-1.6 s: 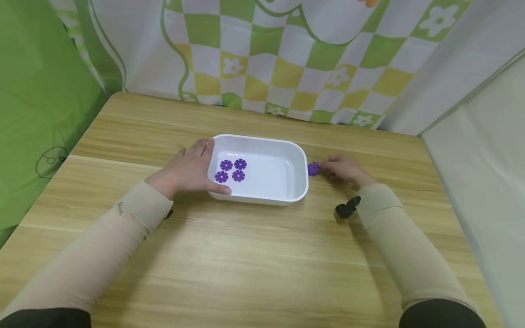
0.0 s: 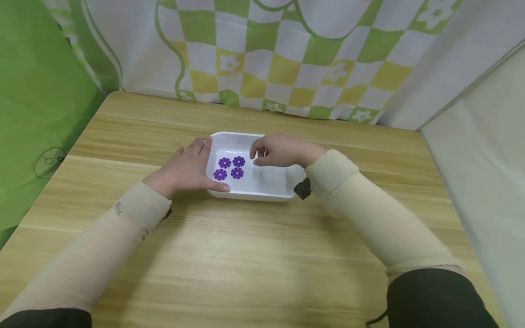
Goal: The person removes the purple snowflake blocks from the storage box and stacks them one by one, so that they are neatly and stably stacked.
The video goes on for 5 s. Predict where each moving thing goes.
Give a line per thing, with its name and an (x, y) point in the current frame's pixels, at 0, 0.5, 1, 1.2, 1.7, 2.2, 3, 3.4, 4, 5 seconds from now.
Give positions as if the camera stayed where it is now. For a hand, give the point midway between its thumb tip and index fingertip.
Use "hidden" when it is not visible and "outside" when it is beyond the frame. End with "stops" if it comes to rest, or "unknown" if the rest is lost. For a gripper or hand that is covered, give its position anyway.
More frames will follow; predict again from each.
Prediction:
purple snowflake block: (220, 174) (220, 174) (218, 174) (221, 175) (230, 178) (233, 177) (224, 180) (233, 178) (251, 151) (268, 149)
right hand: (258, 162) (230, 178) (224, 181) (228, 182) (236, 182) (238, 180) (229, 184) (237, 171) (261, 151) (278, 150)

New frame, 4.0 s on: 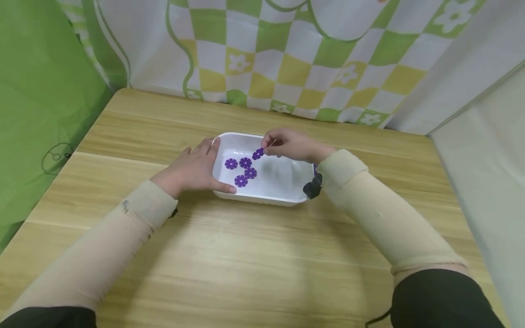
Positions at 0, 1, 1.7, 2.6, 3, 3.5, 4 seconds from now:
purple snowflake block: (258, 153) (275, 151) (292, 141) (323, 154) (324, 160) (320, 166) (317, 168)
right hand: (268, 153) (285, 153) (303, 142) (332, 156) (332, 161) (328, 167) (326, 167)

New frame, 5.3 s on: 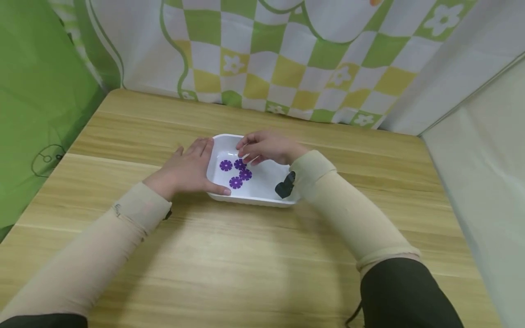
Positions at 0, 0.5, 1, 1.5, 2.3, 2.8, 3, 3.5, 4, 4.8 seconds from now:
purple snowflake block: (235, 182) (235, 182) (233, 185) (236, 174) (250, 160) (264, 141) (273, 140) (291, 138) (315, 141) (316, 165)
right hand: (243, 152) (244, 173) (242, 182) (246, 172) (259, 157) (273, 139) (283, 139) (302, 137) (322, 142) (325, 165)

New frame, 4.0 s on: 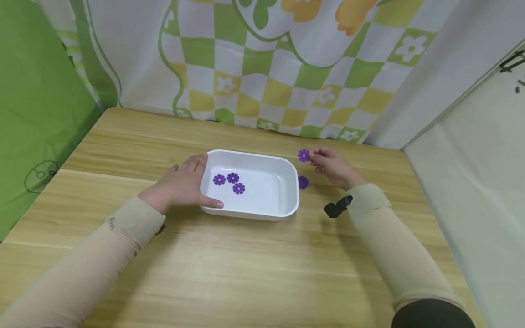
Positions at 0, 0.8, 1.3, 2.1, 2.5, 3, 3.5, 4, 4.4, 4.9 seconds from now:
purple snowflake block: (304, 155) (306, 178) (305, 179) stops
purple snowflake block: (239, 188) (239, 188) (239, 188) (239, 188) (239, 188) (239, 188) (237, 186) (241, 188) (241, 185) (250, 171)
right hand: (311, 157) (314, 178) (313, 179) (305, 160) (264, 155) (247, 178) (243, 190) (246, 183) (247, 179) (257, 169)

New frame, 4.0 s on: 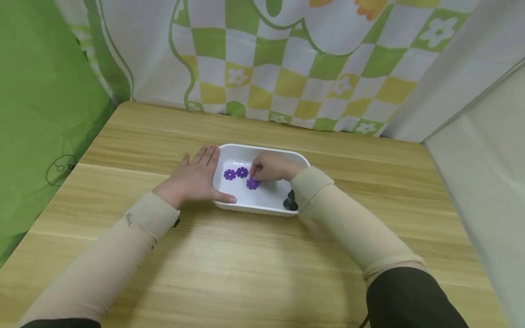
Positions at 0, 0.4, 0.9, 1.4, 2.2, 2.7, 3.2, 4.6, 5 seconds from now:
purple snowflake block: (253, 183) (253, 179) (261, 166) (279, 156) (312, 153) (320, 167) (318, 173) stops
right hand: (258, 178) (259, 174) (269, 164) (287, 155) (320, 153) (328, 166) (326, 170) (298, 143) (266, 138)

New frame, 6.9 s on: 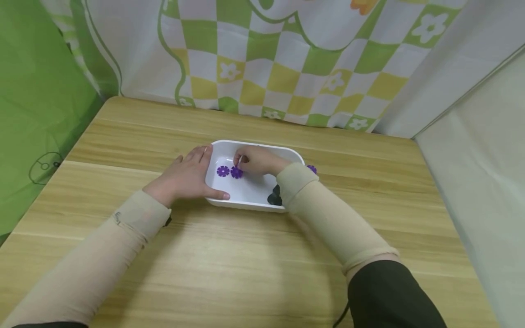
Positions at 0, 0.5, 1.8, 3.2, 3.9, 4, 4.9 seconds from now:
purple snowflake block: (236, 172) (238, 152) (312, 151) (311, 167) (310, 168) (311, 167) (308, 171)
right hand: (242, 167) (246, 150) (319, 150) (310, 169) stops

